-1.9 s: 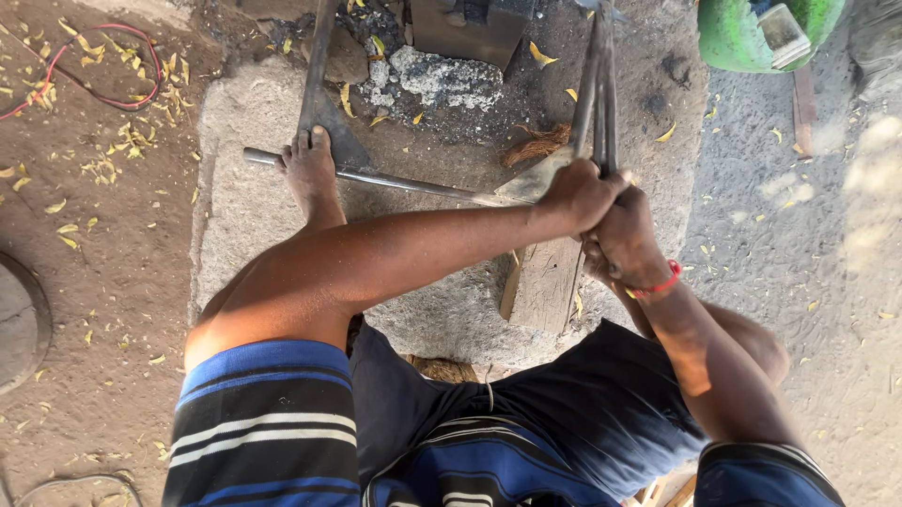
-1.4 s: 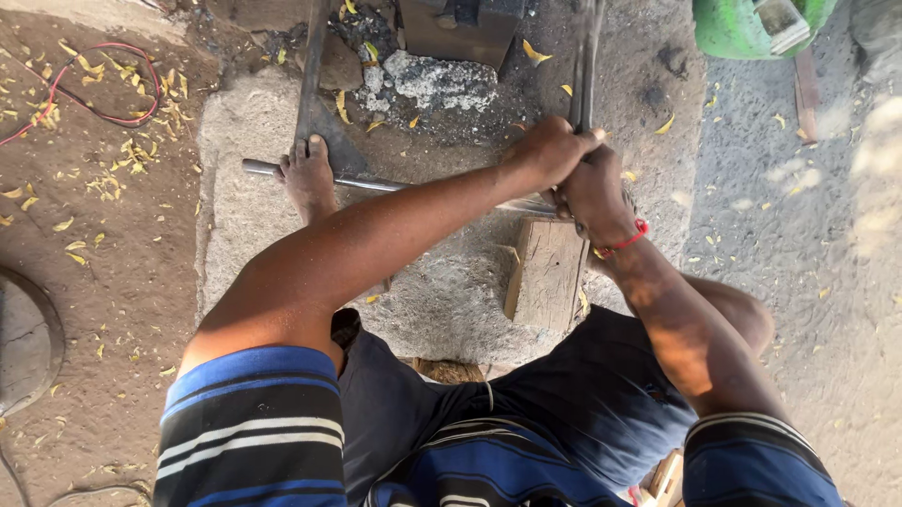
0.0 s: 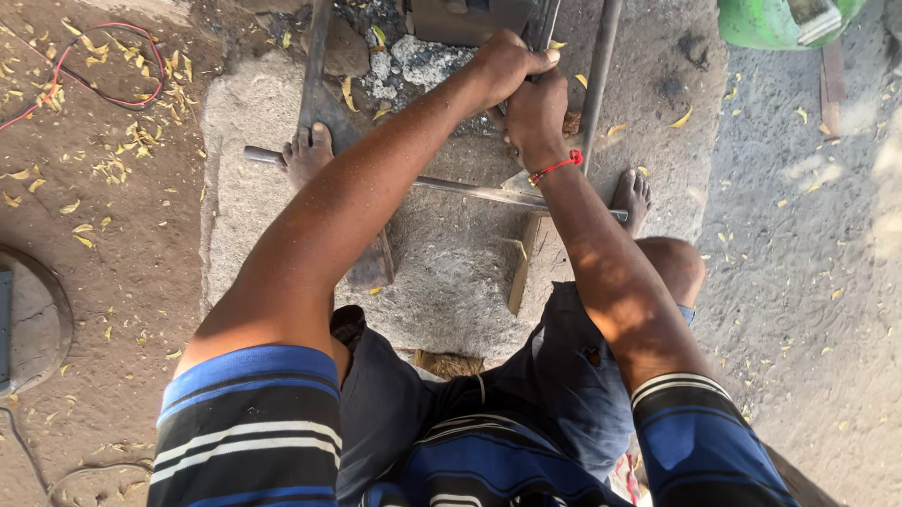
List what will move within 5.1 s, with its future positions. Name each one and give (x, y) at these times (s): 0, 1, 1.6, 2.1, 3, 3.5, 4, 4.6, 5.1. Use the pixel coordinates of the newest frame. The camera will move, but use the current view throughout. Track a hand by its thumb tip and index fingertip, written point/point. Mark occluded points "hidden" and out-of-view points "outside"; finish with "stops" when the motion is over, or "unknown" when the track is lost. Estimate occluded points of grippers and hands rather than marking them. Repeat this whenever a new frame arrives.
long metal tongs: (543, 34) (566, 47) (597, 74) (612, 95) (610, 134) (608, 104) (593, 81) (567, 57) (551, 49)
left hand: (555, 51)/(539, 76) (576, 74)/(560, 94) (602, 103)/(589, 134) (626, 128)/(601, 166) (633, 182)/(614, 207) (622, 140)/(602, 170) (603, 109)/(581, 142) (582, 86)/(556, 118) (556, 69)/(539, 97)
right hand: (514, 70)/(507, 81) (533, 96)/(530, 104) (565, 123)/(561, 133) (581, 150)/(574, 161) (599, 206)/(587, 220) (581, 161)/(572, 172) (573, 130)/(565, 134) (545, 104)/(545, 102) (521, 87)/(523, 83)

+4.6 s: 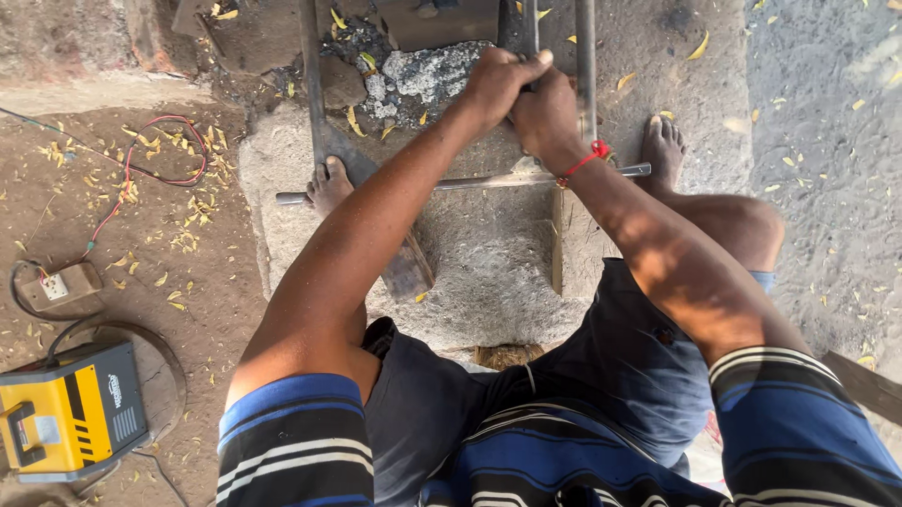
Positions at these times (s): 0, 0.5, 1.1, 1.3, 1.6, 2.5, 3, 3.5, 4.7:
long metal tongs: (528, 31) (511, 28) (498, 30) (498, 31) (505, 35) (539, 48) (551, 54) (560, 61) (452, 107)
left hand: (551, 56)/(533, 95) (520, 46)/(512, 79) (509, 39)/(503, 69) (508, 43)/(504, 74) (522, 49)/(514, 85) (555, 69)/(547, 102) (571, 79)/(565, 116) (588, 88)/(578, 124) (497, 123)/(517, 130)
right hand: (519, 84)/(521, 82) (490, 73)/(493, 69) (479, 65)/(481, 60) (481, 68)/(483, 65) (491, 77)/(496, 74) (530, 103)/(526, 113) (541, 112)/(542, 126) (550, 120)/(549, 135) (503, 193)/(490, 214)

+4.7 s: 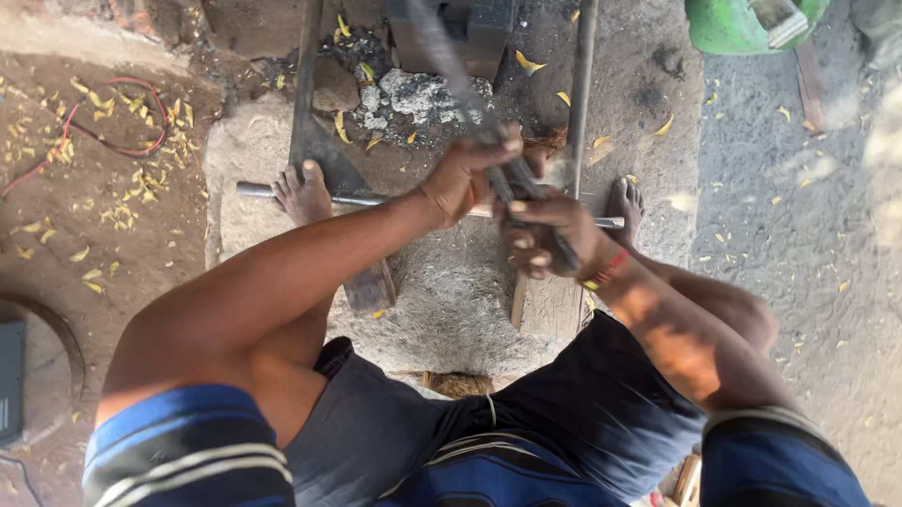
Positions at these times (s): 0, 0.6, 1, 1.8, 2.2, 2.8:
long metal tongs: (476, 115) (428, 68) (463, 51) (462, 35) (450, 52) (444, 57)
left hand: (514, 139)/(527, 149) (456, 96)/(452, 108) (502, 59)/(489, 96) (486, 37)/(487, 61) (474, 59)/(477, 82) (488, 71)/(471, 88)
right hand: (515, 203)/(500, 221) (459, 169)/(467, 172) (473, 134)/(470, 153) (477, 105)/(479, 103) (464, 130)/(468, 132) (461, 147)/(462, 144)

